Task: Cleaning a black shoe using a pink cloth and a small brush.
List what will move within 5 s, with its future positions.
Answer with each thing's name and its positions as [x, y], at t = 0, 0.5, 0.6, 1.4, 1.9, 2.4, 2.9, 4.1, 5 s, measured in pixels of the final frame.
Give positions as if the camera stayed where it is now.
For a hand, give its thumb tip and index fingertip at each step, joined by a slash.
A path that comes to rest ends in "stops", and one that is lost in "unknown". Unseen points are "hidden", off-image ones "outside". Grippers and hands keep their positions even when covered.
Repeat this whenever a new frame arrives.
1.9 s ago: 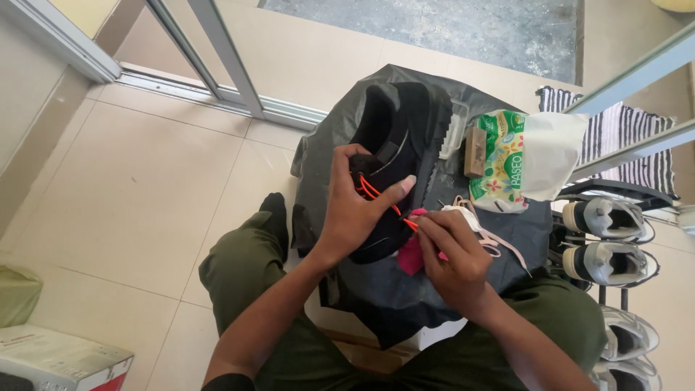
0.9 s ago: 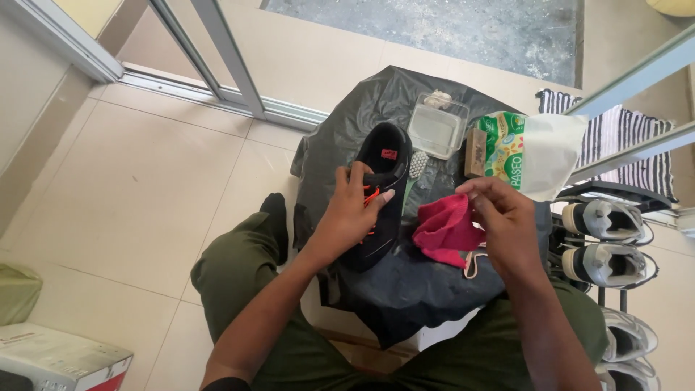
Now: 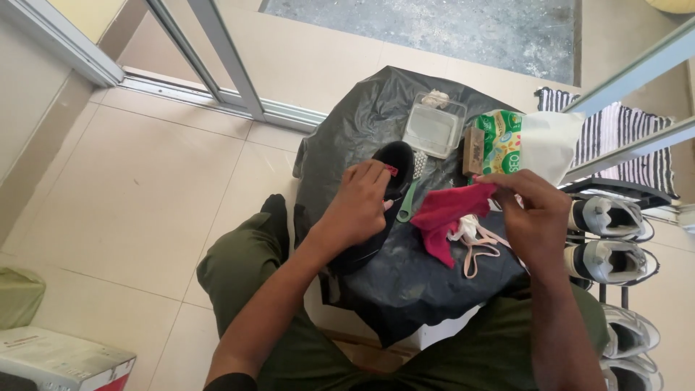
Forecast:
black shoe with orange laces: [375, 206] [371, 207] [370, 208] [388, 206] [401, 213] [392, 211] [395, 216] [389, 213] [388, 210]
pink cloth: [444, 215] [436, 218] [434, 219] [427, 209] [446, 203] [427, 204] [435, 206] [421, 230] [416, 227]
left hand: [387, 205]/[388, 186] [399, 200]/[384, 190] [404, 200]/[384, 190] [402, 184]/[387, 186] [415, 193]/[401, 192] [403, 182]/[395, 185] [411, 191]/[402, 195] [407, 186]/[397, 194] [407, 184]/[394, 194]
right hand: [492, 187]/[480, 175] [471, 196]/[466, 183] [472, 194]/[470, 189] [414, 196]/[415, 176] [444, 183]/[447, 181] [417, 207]/[412, 186] [430, 201]/[423, 186] [399, 236]/[396, 227] [400, 230]/[399, 225]

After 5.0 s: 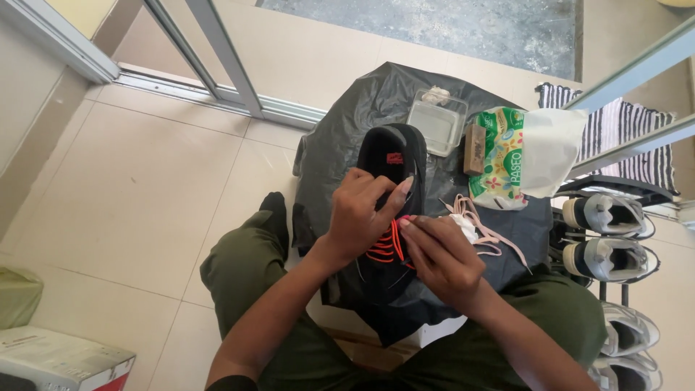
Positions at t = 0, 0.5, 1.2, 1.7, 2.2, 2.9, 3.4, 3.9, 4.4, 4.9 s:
black shoe with orange laces: [390, 212] [386, 209] [390, 206] [385, 204] [372, 205] [371, 203] [373, 204] [366, 200] stops
pink cloth: [418, 229] [427, 236] [432, 233] [432, 226] [415, 235] [417, 244] [432, 238] [428, 232] [417, 235] [426, 246]
left hand: [409, 184]/[395, 195] [407, 179]/[392, 192] [410, 181]/[392, 193] [404, 175]/[388, 190] [389, 165]/[374, 182] [391, 168]/[372, 186] [391, 168]/[369, 192] [383, 163]/[364, 187] [387, 162]/[368, 183] [382, 159]/[368, 179]
right hand: [402, 232]/[401, 226] [411, 218]/[411, 211] [424, 206]/[425, 197] [418, 208]/[416, 194] [395, 239]/[394, 226] [399, 242]/[398, 230] [403, 255]/[401, 246] [397, 261]/[397, 246] [399, 238]/[401, 231] [379, 277]/[375, 273]

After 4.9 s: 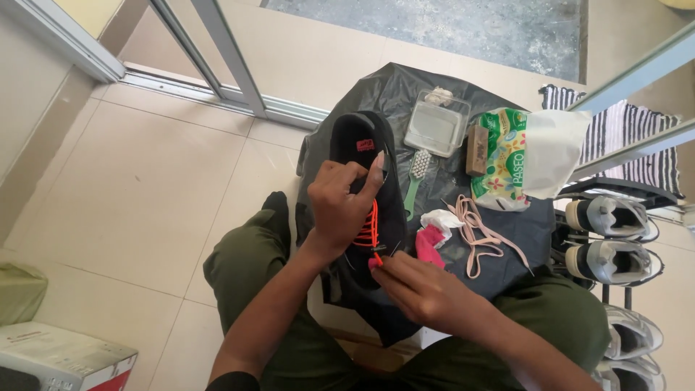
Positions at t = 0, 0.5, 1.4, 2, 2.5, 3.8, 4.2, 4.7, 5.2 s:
black shoe with orange laces: [368, 201] [379, 208] [369, 203] [366, 200] [373, 203] [380, 217] [379, 216] [369, 211] [366, 213]
pink cloth: [426, 249] [419, 242] [423, 243] [423, 236] [416, 237] [423, 247] [421, 248] [420, 246] [430, 252]
left hand: [383, 161]/[368, 182] [397, 173]/[377, 195] [390, 169]/[368, 194] [385, 165]/[367, 186] [390, 167]/[371, 187] [398, 174]/[383, 194] [397, 174]/[375, 198] [387, 166]/[368, 194] [382, 162]/[365, 184]
right hand: [379, 279]/[375, 275] [404, 245]/[403, 232] [389, 275]/[378, 268] [395, 274]/[388, 267] [412, 243]/[400, 237] [411, 244]/[407, 246] [421, 242]/[411, 243] [397, 275]/[380, 276] [427, 220]/[417, 224]

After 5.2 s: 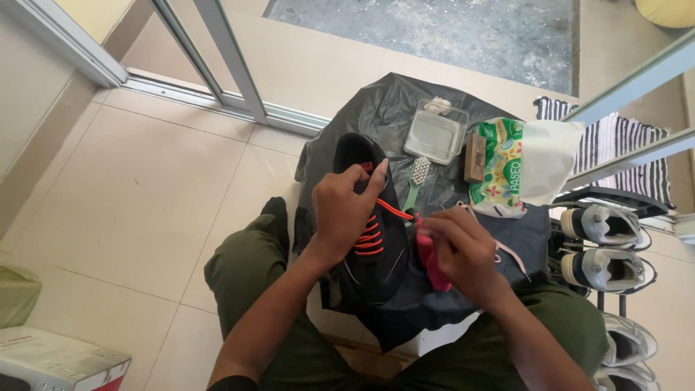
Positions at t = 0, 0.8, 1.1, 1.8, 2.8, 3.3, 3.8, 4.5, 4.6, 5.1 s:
black shoe with orange laces: [369, 216] [362, 205] [361, 205] [376, 179] [405, 173] [400, 181] [384, 199] [397, 195] [392, 197] [391, 198]
pink cloth: [431, 255] [446, 246] [445, 246] [445, 243] [448, 235] [436, 227] [447, 224] [444, 221] [442, 219] [450, 210]
left hand: [385, 167]/[368, 188] [379, 203]/[354, 184] [365, 227]/[348, 191] [377, 189]/[356, 180] [398, 186]/[381, 186] [401, 204]/[390, 188] [391, 234]/[389, 209] [413, 229]/[412, 193] [414, 236]/[419, 184] [406, 226]/[401, 176]
right hand: [428, 224]/[418, 227] [437, 216]/[432, 204] [440, 221]/[442, 199] [453, 210]/[454, 201] [468, 198]/[465, 190] [435, 205]/[434, 191] [442, 195]/[444, 187] [429, 190]/[430, 184] [428, 190]/[430, 182] [419, 209]/[418, 204]

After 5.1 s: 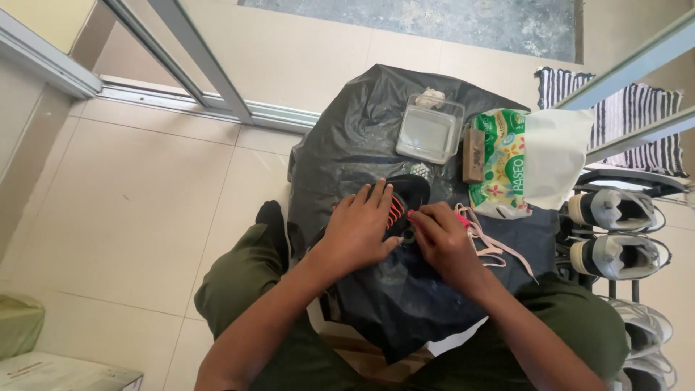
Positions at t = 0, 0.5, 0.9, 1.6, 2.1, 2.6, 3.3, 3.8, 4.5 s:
pink cloth: [445, 220] [441, 222] [436, 246] [432, 237] [431, 227] [425, 228] [436, 256] [438, 258] [419, 225]
right hand: [411, 221]/[410, 216] [411, 222]/[411, 217] [411, 226]/[411, 221] [417, 210]/[417, 204] [417, 207]/[414, 198] [402, 199]/[399, 192] [402, 200]/[402, 199] [409, 220]/[407, 214] [403, 214]/[403, 211]

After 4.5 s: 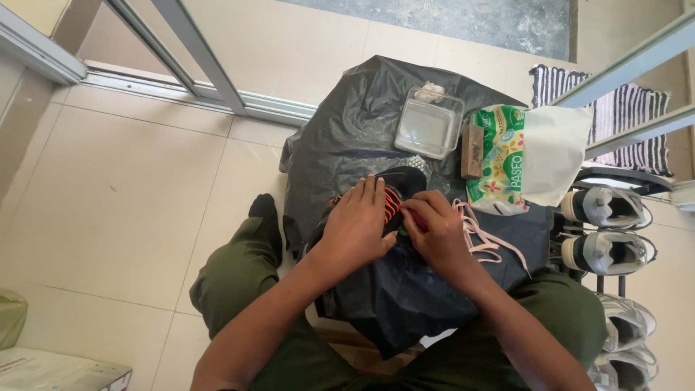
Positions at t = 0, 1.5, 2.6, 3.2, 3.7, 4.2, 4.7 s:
pink cloth: [419, 220] [423, 222] [423, 223] [415, 213] [438, 232] [437, 233] [423, 225]
right hand: [403, 209]/[403, 206] [408, 211]/[406, 210] [422, 193]/[425, 187] [408, 209]/[406, 201] [394, 227]/[394, 225] [395, 229]/[396, 225] [400, 221]/[400, 217]

